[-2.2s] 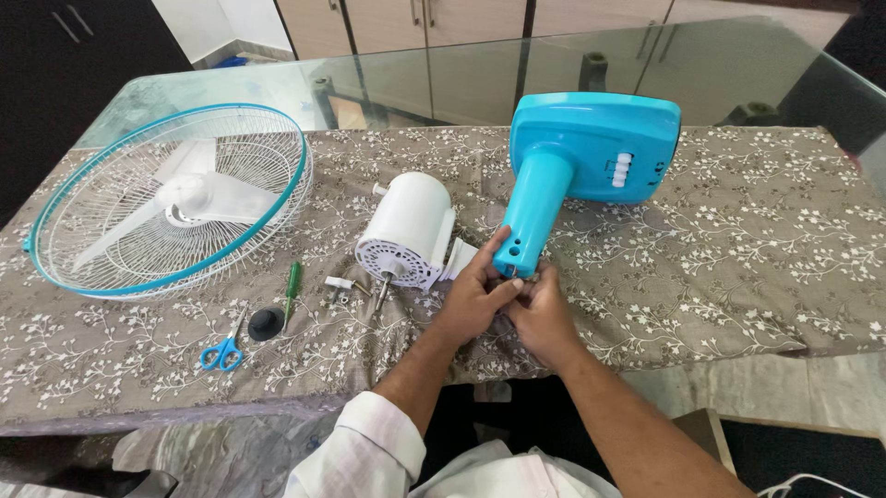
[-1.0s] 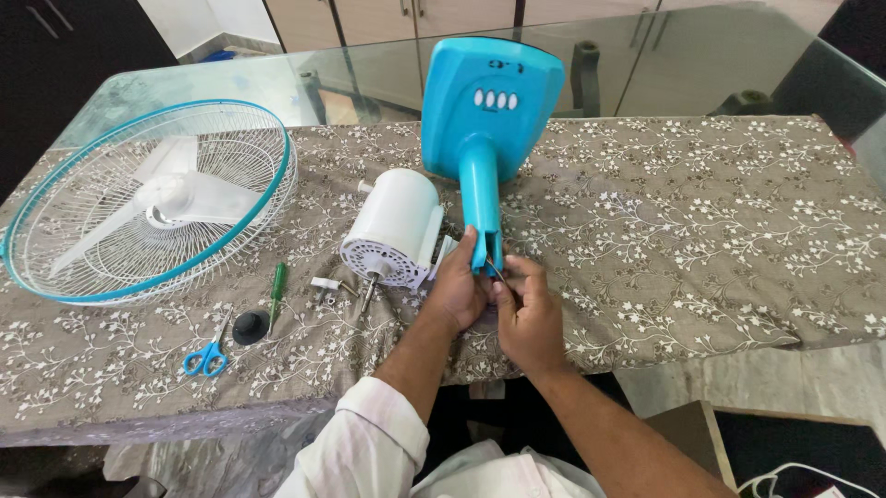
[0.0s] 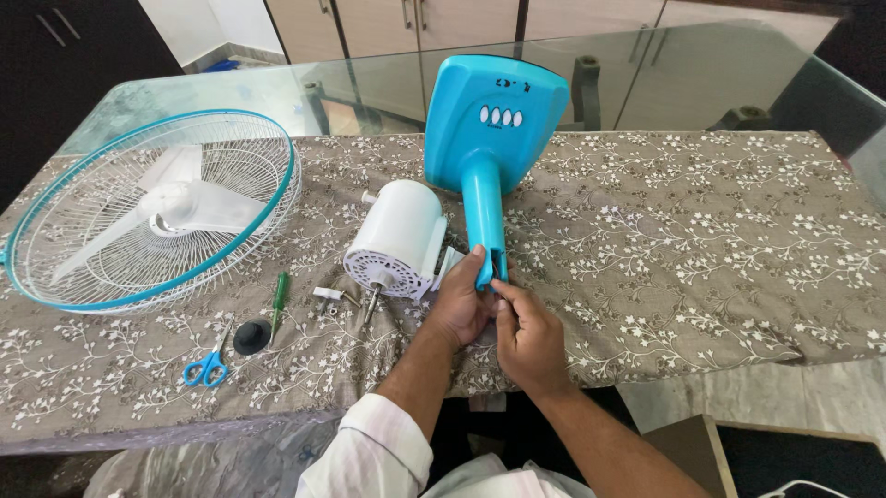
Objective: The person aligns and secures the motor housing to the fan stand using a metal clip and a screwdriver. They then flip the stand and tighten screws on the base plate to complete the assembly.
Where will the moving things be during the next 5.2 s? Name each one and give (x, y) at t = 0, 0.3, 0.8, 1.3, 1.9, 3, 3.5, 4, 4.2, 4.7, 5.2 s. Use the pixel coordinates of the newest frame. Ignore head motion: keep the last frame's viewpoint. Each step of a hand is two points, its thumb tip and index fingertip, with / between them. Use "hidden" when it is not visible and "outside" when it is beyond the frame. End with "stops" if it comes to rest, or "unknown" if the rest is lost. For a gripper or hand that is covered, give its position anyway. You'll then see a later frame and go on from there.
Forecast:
blue fan stand: (487, 152) (489, 151) (486, 152) (493, 150) (487, 139) (475, 133) stops
bundle of thin wires: (496, 284) (495, 285) (502, 283) (512, 279) (503, 288) (504, 288) (512, 289) (520, 281) (520, 277) (517, 283) (513, 281)
left hand: (476, 245)/(506, 262) (478, 248)/(507, 262) (478, 248)/(508, 263) (481, 246)/(500, 252) (483, 249)/(495, 249) (480, 249)/(493, 240) stops
right hand: (500, 302)/(494, 282) (505, 303)/(494, 287) (504, 298)/(509, 278) (519, 292)/(530, 265) (500, 295)/(494, 296) (505, 295)/(504, 286) (514, 293)/(516, 293) (519, 289)/(518, 289) (522, 289)/(525, 289) (509, 285)/(526, 280) (503, 285)/(511, 267)

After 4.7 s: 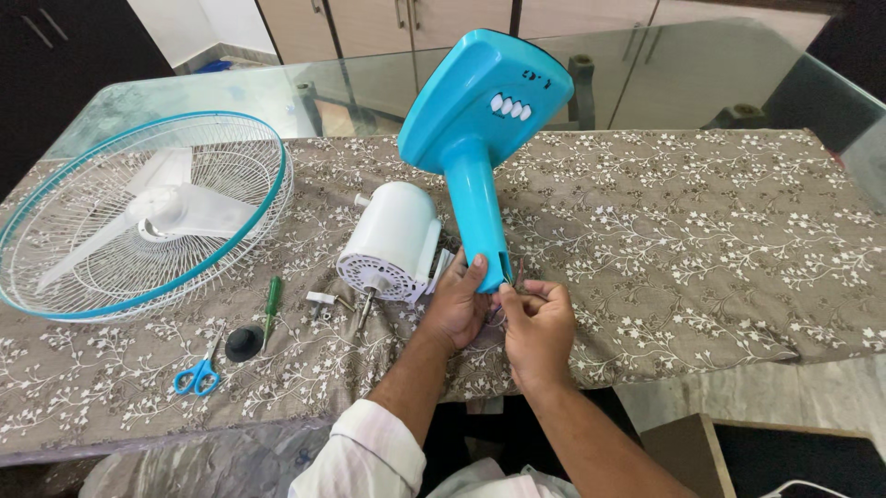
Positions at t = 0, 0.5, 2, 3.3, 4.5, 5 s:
blue fan stand: (475, 136) (475, 135) (473, 136) (529, 162) (602, 202) (605, 201)
bundle of thin wires: (514, 286) (509, 284) (504, 291) hidden hidden (503, 308)
left hand: (480, 253)/(492, 244) (479, 254)/(491, 243) (484, 256)/(489, 241) (508, 265)/(490, 231) (516, 299)/(498, 245) (503, 310)/(481, 295)
right hand: (506, 288)/(522, 283) (499, 288)/(507, 270) (507, 284)/(514, 284) (515, 305)/(524, 273) (514, 289)/(531, 266) (516, 285)/(538, 264)

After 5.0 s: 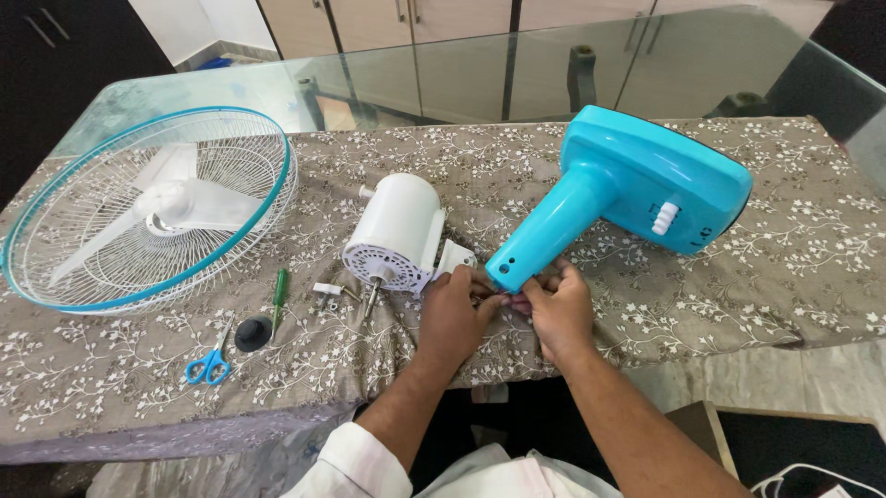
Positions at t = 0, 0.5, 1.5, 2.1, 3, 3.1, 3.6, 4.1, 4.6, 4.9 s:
blue fan stand: (609, 190) (608, 190) (653, 227) stops
left hand: (507, 299)/(485, 284) (500, 294)/(497, 282) (492, 286)/(483, 269) (486, 284)/(483, 258) (489, 285)/(487, 264) (487, 286)/(484, 266) (487, 288)/(489, 267) (483, 282)/(489, 272) (479, 286)/(493, 268) (485, 295)/(493, 282)
right hand: (520, 274)/(542, 254) (520, 286)/(536, 258) (539, 255)/(544, 247) (535, 273)/(537, 259) (517, 291)/(510, 288) (518, 295)/(512, 292) (517, 293)/(521, 289) (524, 299)/(523, 297) (541, 285)/(541, 285) (537, 282)/(535, 284)

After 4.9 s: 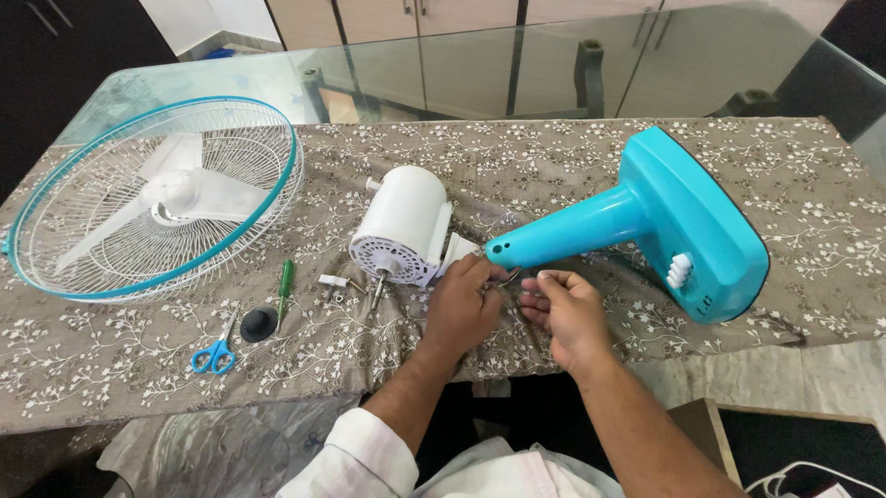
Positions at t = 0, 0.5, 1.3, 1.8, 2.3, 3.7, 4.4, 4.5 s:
blue fan stand: (653, 220) (653, 220) (649, 220) (661, 216) (662, 215) (568, 146) (553, 145) (549, 146)
left hand: (493, 288)/(501, 275) (507, 286)/(499, 275) (510, 299)/(493, 281) (505, 278)/(500, 275) (502, 290)/(499, 293) (511, 282)/(499, 296) (508, 279)/(501, 271) (509, 278)/(499, 263)
right hand: (543, 276)/(542, 279) (529, 274)/(522, 276) (542, 247)/(551, 244) (568, 241)/(562, 229) (584, 248)/(548, 234) (549, 220)/(503, 236) (536, 224)/(511, 234) (535, 225)/(511, 234)

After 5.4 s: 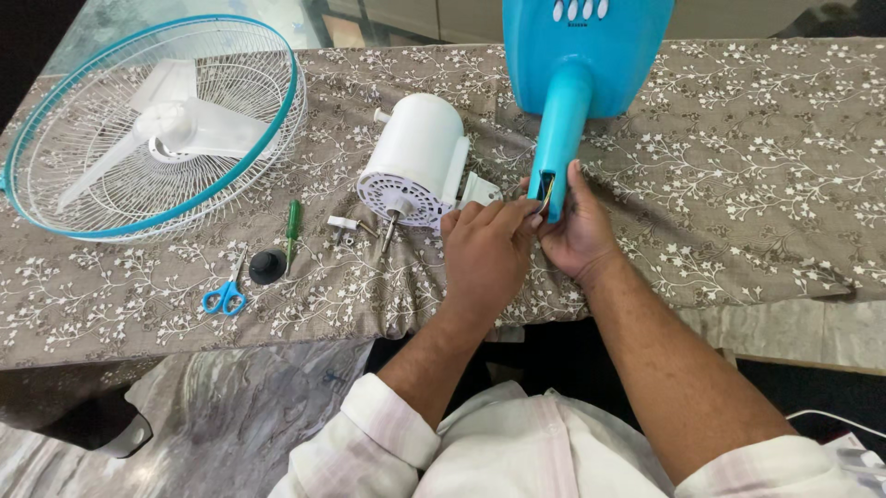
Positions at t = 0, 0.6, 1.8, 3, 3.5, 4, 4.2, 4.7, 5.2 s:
blue fan stand: (577, 72) (583, 69) (577, 75) (575, 77) (577, 76) (631, 80) (658, 89) stops
bundle of thin wires: (545, 198) (546, 198) (531, 201) (529, 197) (529, 198) (529, 194) (529, 194) (526, 195) (537, 208)
left hand: (535, 217)/(535, 203) (544, 219)/(543, 214) (528, 211)/(497, 193) (532, 214)/(531, 193) (539, 208)/(501, 212) (520, 210)/(515, 207) (516, 206)/(512, 205) (516, 213)/(500, 207) (516, 214)/(490, 206)
right hand: (580, 161)/(539, 168) (582, 164)/(539, 174) (556, 181)/(525, 182) (554, 186)/(532, 185) (555, 186)/(526, 185) (559, 186)/(542, 171) (560, 194)/(544, 172) (547, 203)/(546, 195) (576, 176)/(554, 175)

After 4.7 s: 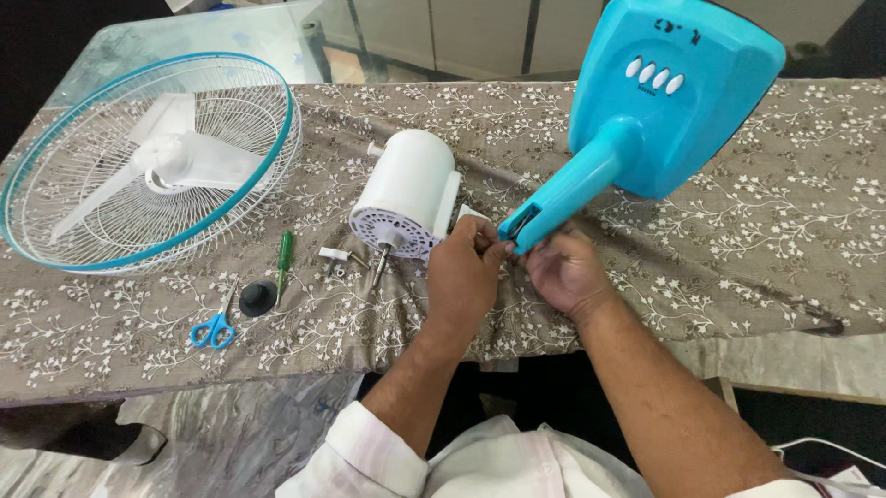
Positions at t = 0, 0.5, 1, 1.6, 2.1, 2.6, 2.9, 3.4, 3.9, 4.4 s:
blue fan stand: (641, 127) (645, 130) (667, 140) (698, 186) (708, 208) (706, 210) (704, 208) (693, 217) stops
bundle of thin wires: (516, 227) (527, 239) (519, 250) (497, 244) (488, 235) (487, 241) (494, 245) (479, 232) stops
left hand: (506, 245)/(490, 238) (507, 245)/(481, 238) (487, 247)/(505, 255) (489, 234)/(498, 242) (489, 233)/(501, 233) (479, 240)/(494, 245) (475, 235)/(487, 234) (479, 233)/(491, 231) (473, 229)/(484, 225) (468, 230)/(477, 234)
right hand: (536, 235)/(535, 227) (565, 209)/(543, 206) (563, 220)/(552, 203) (557, 238)/(563, 186) (558, 243)/(561, 191) (557, 244)/(559, 189) (556, 245)/(558, 192) (546, 242)/(550, 191) stops

